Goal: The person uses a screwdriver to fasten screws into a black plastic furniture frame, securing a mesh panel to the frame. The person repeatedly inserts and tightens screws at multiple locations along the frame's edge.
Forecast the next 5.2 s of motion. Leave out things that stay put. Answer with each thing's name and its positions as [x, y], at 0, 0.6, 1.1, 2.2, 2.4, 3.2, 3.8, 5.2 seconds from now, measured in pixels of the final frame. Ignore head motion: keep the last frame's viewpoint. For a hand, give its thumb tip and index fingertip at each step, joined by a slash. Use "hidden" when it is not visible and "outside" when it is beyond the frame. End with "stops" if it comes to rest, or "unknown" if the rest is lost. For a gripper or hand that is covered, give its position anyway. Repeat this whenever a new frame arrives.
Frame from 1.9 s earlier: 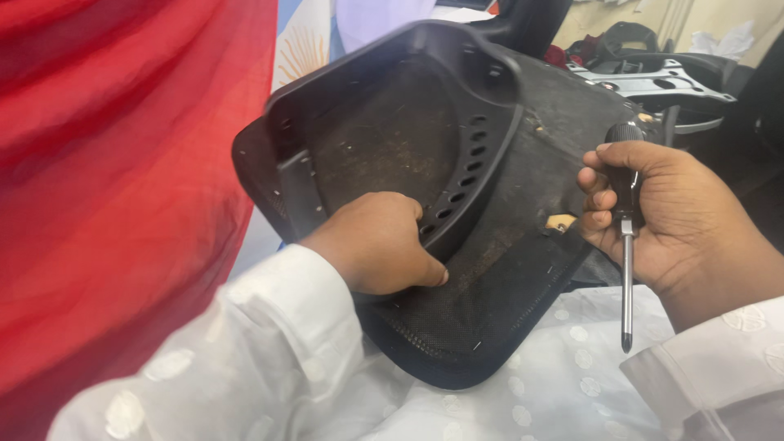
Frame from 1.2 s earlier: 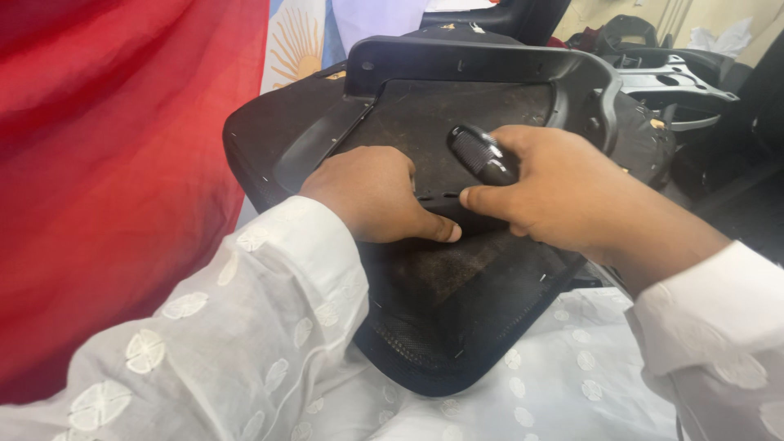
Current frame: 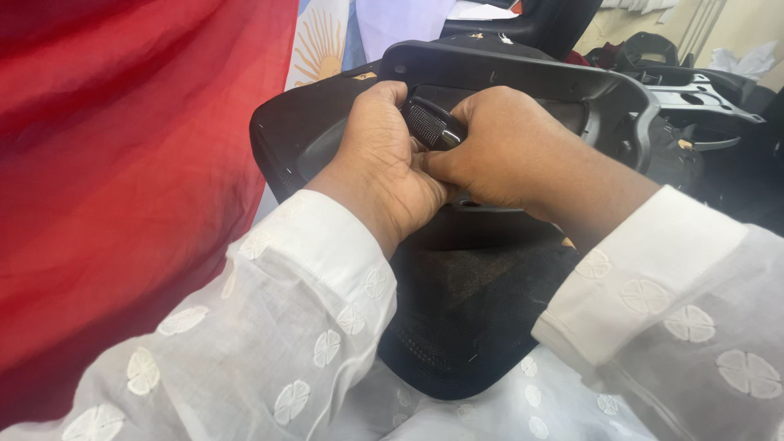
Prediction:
black-handled screwdriver: [446, 134] [448, 109] [533, 165] [456, 162] [454, 163] [466, 163] [455, 166] [488, 86]
black plastic armrest frame: [472, 216] [472, 216] [472, 216] [485, 213] [485, 212] [487, 212] [488, 214] [508, 210]
left hand: [395, 90]/[454, 113] [388, 101]/[451, 114] [425, 117]/[415, 130] [457, 251]/[423, 217] [458, 251]/[420, 217] [460, 253]/[422, 219] [459, 254]/[417, 219] [477, 248]/[419, 223]
right hand: [428, 168]/[443, 160] [434, 153]/[437, 138] [463, 147]/[463, 137] [441, 194]/[461, 197] [442, 196]/[466, 196] [444, 191]/[464, 195] [449, 200]/[469, 191] [494, 17]/outside

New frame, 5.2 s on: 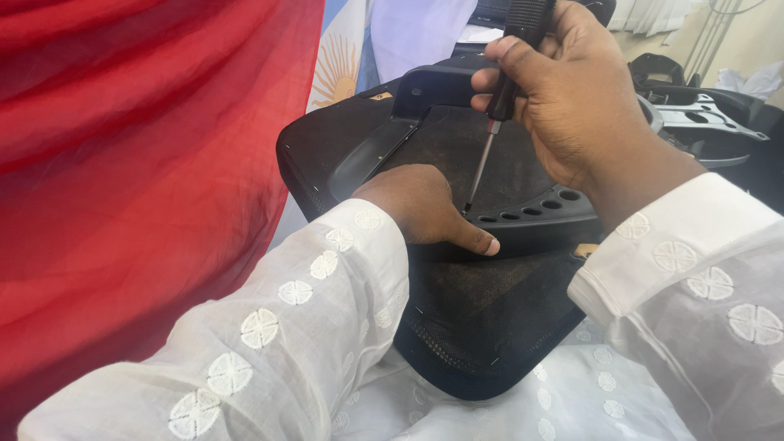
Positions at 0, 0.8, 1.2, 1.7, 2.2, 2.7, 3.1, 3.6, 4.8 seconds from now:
black-handled screwdriver: [500, 104] [504, 106] [512, 105] [510, 108] [493, 110] [512, 116] [508, 115] [497, 117] [500, 125]
right hand: [504, 42]/[506, 13] [509, 42]/[515, 9] [520, 41]/[523, 16] [513, 54]/[528, 21] [489, 81]/[529, 65] [519, 57]/[546, 20] [512, 74]/[533, 19] [499, 81]/[527, 9] [499, 93]/[538, 21]

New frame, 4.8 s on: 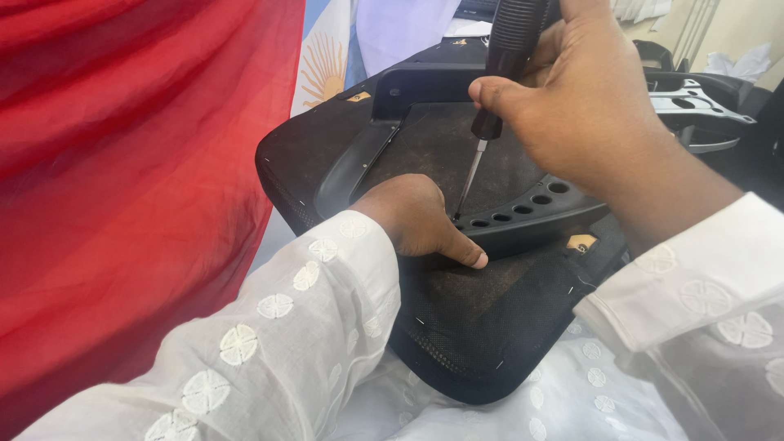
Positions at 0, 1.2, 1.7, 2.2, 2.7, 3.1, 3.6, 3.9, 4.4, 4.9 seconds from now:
black-handled screwdriver: [488, 121] [487, 115] [486, 112] [501, 114] [496, 110] [494, 113] [491, 116] [487, 117] [496, 112] [501, 110]
right hand: [484, 89]/[521, 12] [499, 74]/outside [477, 70]/[503, 0] [494, 70]/outside [493, 47]/outside [486, 56]/outside [481, 72]/outside [496, 84]/outside [481, 68]/outside [490, 75]/outside

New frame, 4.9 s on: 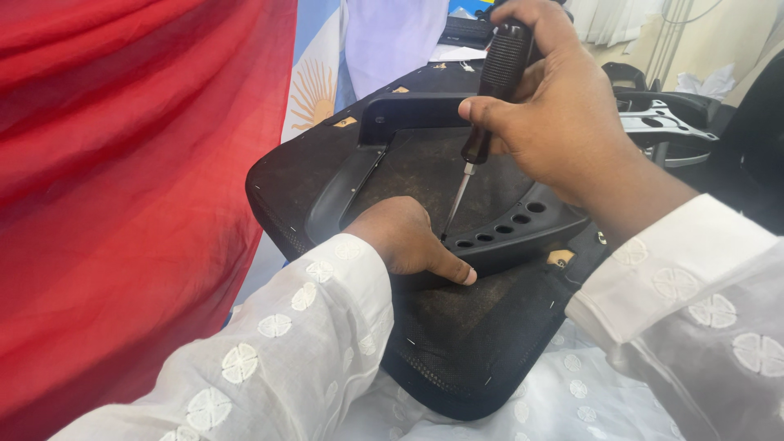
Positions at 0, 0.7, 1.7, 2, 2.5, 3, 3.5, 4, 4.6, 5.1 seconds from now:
black-handled screwdriver: [480, 137] [468, 139] [456, 143] [458, 141] [469, 141] [485, 149] [469, 148] [455, 151] [474, 153] [461, 166]
small metal screw: [442, 239] [442, 240] [444, 242] [445, 243] [442, 242] [443, 245] [443, 247] [441, 250] [439, 252] [435, 260]
left hand: [466, 285]/[420, 253] [468, 285]/[421, 249] [471, 286]/[427, 255] [472, 289]/[424, 258] [471, 288]/[424, 256] [468, 288]/[420, 252] [469, 291]/[422, 257] [467, 294]/[420, 266] [467, 299]/[416, 274] [468, 309]/[421, 293]
right hand: [468, 106]/[491, 21] [472, 85]/[465, 62] [503, 5]/[452, 50] [458, 32]/[459, 37] [497, 53]/[474, 21] [477, 98]/[491, 59] [461, 113]/[464, 31] [460, 137]/[448, 33] [464, 142]/[509, 47] [471, 164]/[458, 72]

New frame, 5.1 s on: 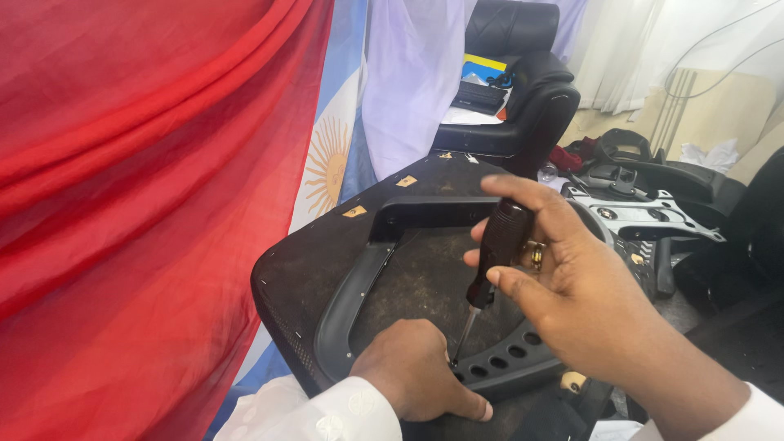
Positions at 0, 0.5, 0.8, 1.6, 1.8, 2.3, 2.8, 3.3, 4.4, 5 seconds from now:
black-handled screwdriver: [486, 279] [523, 295] [498, 300] [628, 351] [495, 354] [476, 394] [594, 314] [620, 308] [507, 303] [504, 304]
black plastic armrest frame: [508, 365] [513, 370] [509, 373] [560, 301] [560, 301] [560, 301] [560, 301] [521, 366] [492, 362] [492, 361]
small metal screw: [453, 363] [457, 374] [451, 380] [455, 374] hidden hidden hidden hidden hidden hidden
left hand: [484, 418]/[435, 386] [472, 416]/[444, 375] [452, 415]/[437, 381] [406, 277]/[417, 307] [404, 299]/[440, 329] [399, 325]/[463, 348] [503, 391]/[485, 398] [509, 431]/[470, 390] [479, 419]/[431, 380] [484, 425]/[433, 391]
right hand: [496, 277]/[489, 188] [519, 285]/[552, 220] [515, 309]/[511, 220] [588, 264]/[579, 257] [468, 371]/[477, 359] [454, 414]/[476, 382] [553, 328]/[565, 328] [587, 332]/[599, 324] [513, 334]/[517, 328] [510, 334]/[517, 328]

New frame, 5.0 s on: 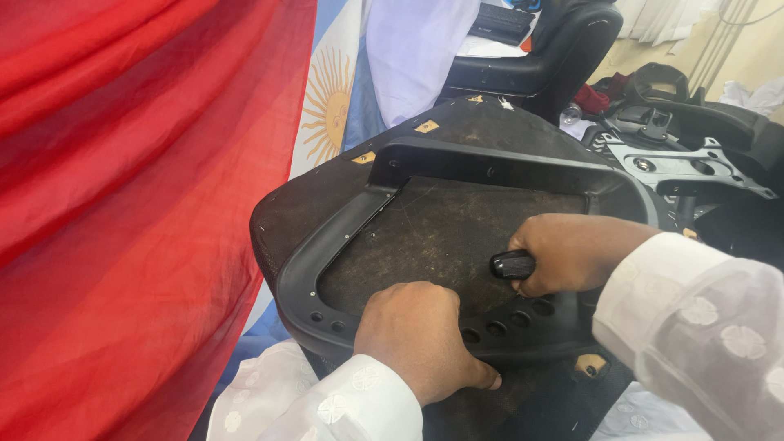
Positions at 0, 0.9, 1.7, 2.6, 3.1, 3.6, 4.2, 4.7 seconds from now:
black-handled screwdriver: [518, 265] [520, 272] [518, 267] [512, 267] [510, 258] [510, 266] [598, 219] [619, 186]
black plastic armrest frame: [508, 331] [513, 331] [515, 332] [513, 338] [529, 318] [524, 340] stops
left hand: [492, 390]/[439, 354] [493, 387]/[438, 347] [493, 387]/[438, 347] [495, 395]/[439, 355] [536, 376]/[495, 317] [529, 392]/[497, 335] [522, 388]/[489, 304] [516, 391]/[484, 309]
right hand: [523, 296]/[530, 289] [534, 292]/[529, 282] [531, 300]/[535, 290] [528, 306]/[529, 291] [520, 301]/[524, 287] [520, 311]/[527, 297] [552, 184]/[554, 172] [647, 121]/[684, 65]

